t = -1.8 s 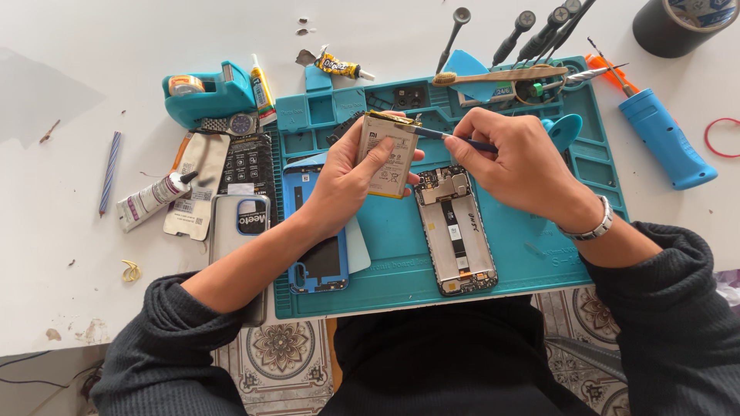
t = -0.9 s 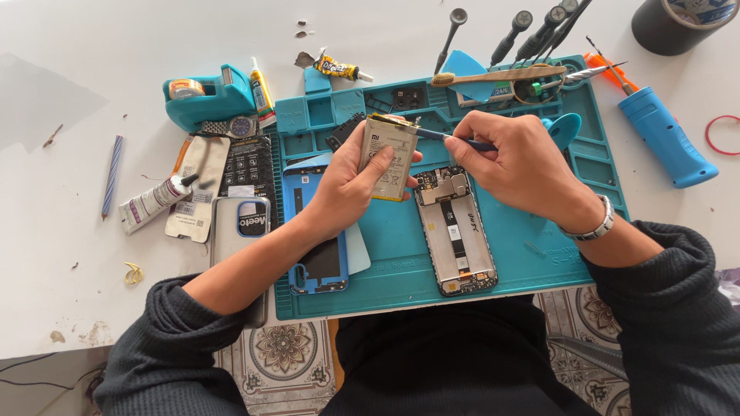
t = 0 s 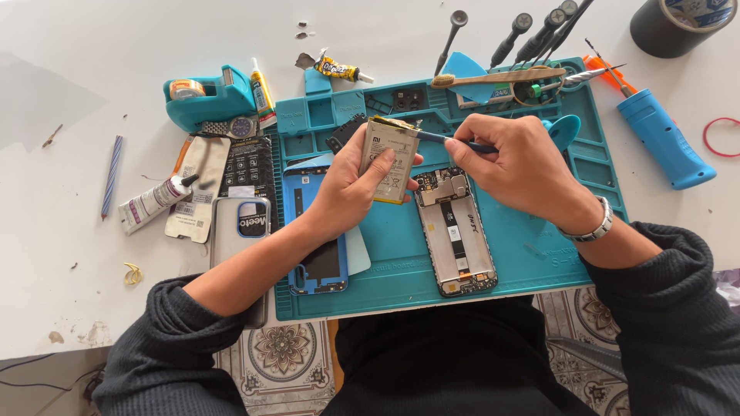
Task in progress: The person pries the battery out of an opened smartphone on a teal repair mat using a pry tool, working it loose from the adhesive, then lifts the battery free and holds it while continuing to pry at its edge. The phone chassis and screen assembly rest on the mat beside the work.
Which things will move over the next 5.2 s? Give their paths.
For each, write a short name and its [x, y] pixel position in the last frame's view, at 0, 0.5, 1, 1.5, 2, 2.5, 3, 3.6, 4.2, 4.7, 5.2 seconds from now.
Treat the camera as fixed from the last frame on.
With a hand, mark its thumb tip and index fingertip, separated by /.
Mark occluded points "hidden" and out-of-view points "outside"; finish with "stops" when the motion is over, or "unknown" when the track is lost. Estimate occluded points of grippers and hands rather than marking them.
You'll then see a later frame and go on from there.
blue pry tool with metal tips: [456, 143] [458, 143] [455, 142] [453, 144] [453, 144] [458, 143] [460, 143] [454, 145] [453, 145] [488, 135] [461, 160]
right hand: [450, 146]/[458, 150] [454, 146]/[463, 151] [450, 146]/[460, 151] [449, 149]/[459, 153] [451, 147]/[461, 153] [453, 146]/[464, 152] [452, 147]/[464, 152] [450, 149]/[460, 153] [445, 152]/[460, 149] [468, 134]/[482, 121] [446, 164]/[456, 162]

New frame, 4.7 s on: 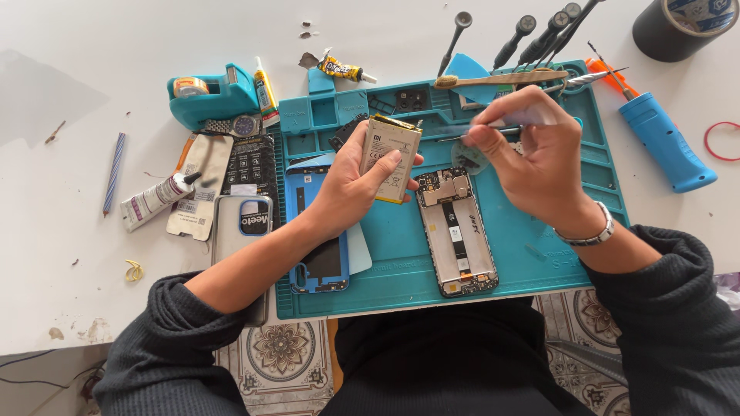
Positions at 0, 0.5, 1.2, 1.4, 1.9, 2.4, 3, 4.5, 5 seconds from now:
blue pry tool with metal tips: [490, 132] [463, 157] [466, 155] [464, 159] [461, 160] [464, 161] [458, 161] [459, 162] [452, 165]
right hand: [470, 131]/[484, 119] [448, 161]/[459, 159] [448, 157]/[459, 157] [446, 163]/[457, 159] [445, 164]/[454, 160] [447, 164]/[458, 162] [441, 166]/[452, 164] [440, 164]/[422, 146] [439, 169]/[416, 150]

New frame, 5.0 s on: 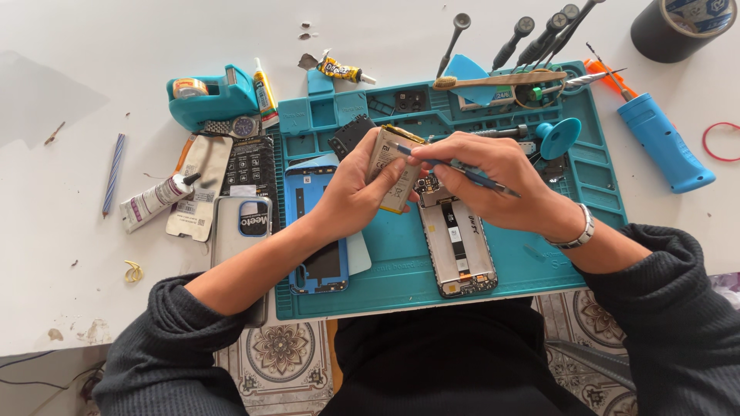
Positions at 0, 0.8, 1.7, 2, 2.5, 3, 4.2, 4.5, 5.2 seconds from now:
blue pry tool with metal tips: [453, 166] [457, 166] [455, 164] [454, 167] [453, 167] [459, 160] [444, 182] [444, 183] [551, 95]
left hand: [403, 162]/[409, 149] [403, 162]/[410, 149] [402, 163]/[409, 149] [403, 164]/[410, 149] [404, 163]/[409, 148] [404, 164]/[410, 150] [392, 151]/[406, 148] [392, 150]/[408, 148] [377, 132]/[400, 144]
right hand: [440, 170]/[417, 152] [442, 170]/[418, 151] [440, 168]/[416, 149] [437, 171]/[414, 151] [438, 173]/[414, 152] [439, 167]/[419, 145] [434, 191]/[412, 164] [433, 191]/[410, 164] [535, 85]/[517, 101]

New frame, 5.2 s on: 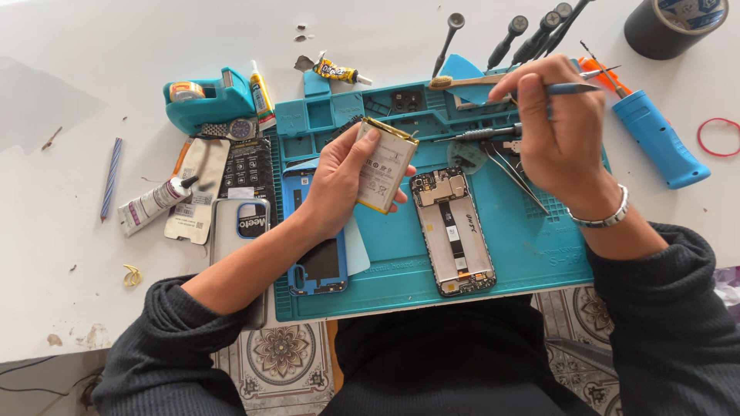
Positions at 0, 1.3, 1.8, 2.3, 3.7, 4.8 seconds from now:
silver phone battery with yellow edges: [383, 166] [386, 168] [391, 181] [399, 189] stops
blue pry tool with metal tips: [543, 91] [480, 144] [451, 177] [449, 180] [452, 176] [488, 160]
left hand: [371, 132]/[394, 143] [374, 138]/[398, 144] [381, 141]/[396, 171] [386, 161]/[406, 173] [390, 154]/[404, 175] [411, 183]/[412, 177]
right hand: [527, 82]/[509, 98] [452, 151]/[455, 142] [415, 189]/[422, 173] [418, 174]/[426, 175] [417, 169]/[425, 171] [456, 126]/[441, 144]

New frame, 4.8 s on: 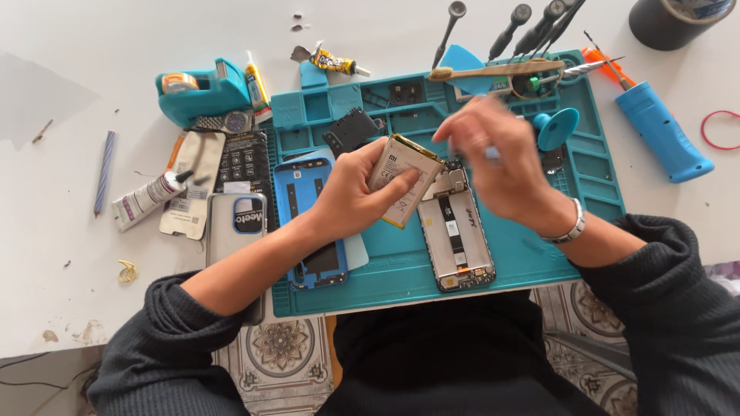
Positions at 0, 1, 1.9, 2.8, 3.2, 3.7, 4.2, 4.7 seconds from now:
silver phone battery with yellow edges: [404, 180] [398, 173] [410, 163] [409, 159] [405, 154] stops
blue pry tool with metal tips: [491, 153] [480, 165] [472, 172] [461, 168] [454, 176] [444, 175] [446, 185] [444, 198]
left hand: [413, 177]/[413, 170] [406, 170]/[407, 156] [412, 175]/[409, 152] [407, 170]/[406, 139] [406, 165]/[405, 118] [407, 166]/[412, 148] [406, 170]/[410, 148] [408, 175]/[412, 137]
right hand: [459, 118]/[443, 136] [444, 154]/[453, 163] [436, 163]/[446, 166] [429, 157]/[439, 159] [424, 160]/[434, 160] [421, 160]/[433, 161] [420, 164]/[431, 166] [408, 178]/[424, 174]

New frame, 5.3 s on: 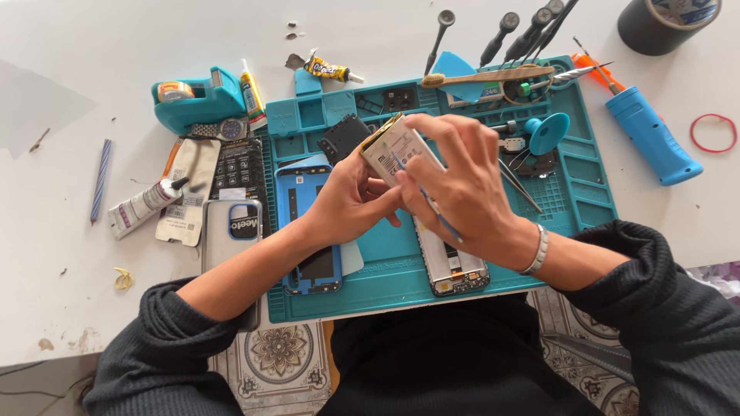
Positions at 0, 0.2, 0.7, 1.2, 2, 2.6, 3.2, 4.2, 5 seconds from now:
blue pry tool with metal tips: [429, 201] [428, 200] [433, 200] [430, 198] [436, 186] [439, 186] [435, 192] [459, 167] [465, 164]
left hand: [401, 190]/[399, 133] [403, 190]/[401, 136] [402, 191]/[402, 136] [401, 189]/[401, 136] [405, 188]/[404, 139] [403, 188]/[403, 145] [401, 188]/[401, 141] [402, 190]/[404, 143] [405, 197]/[406, 159]
right hand: [403, 181]/[417, 177] [402, 184]/[416, 180] [402, 187]/[412, 184] [396, 192]/[408, 191] [407, 174]/[415, 177] [404, 172]/[415, 173] [404, 183]/[412, 180] [419, 162]/[418, 167] [426, 162]/[425, 173]

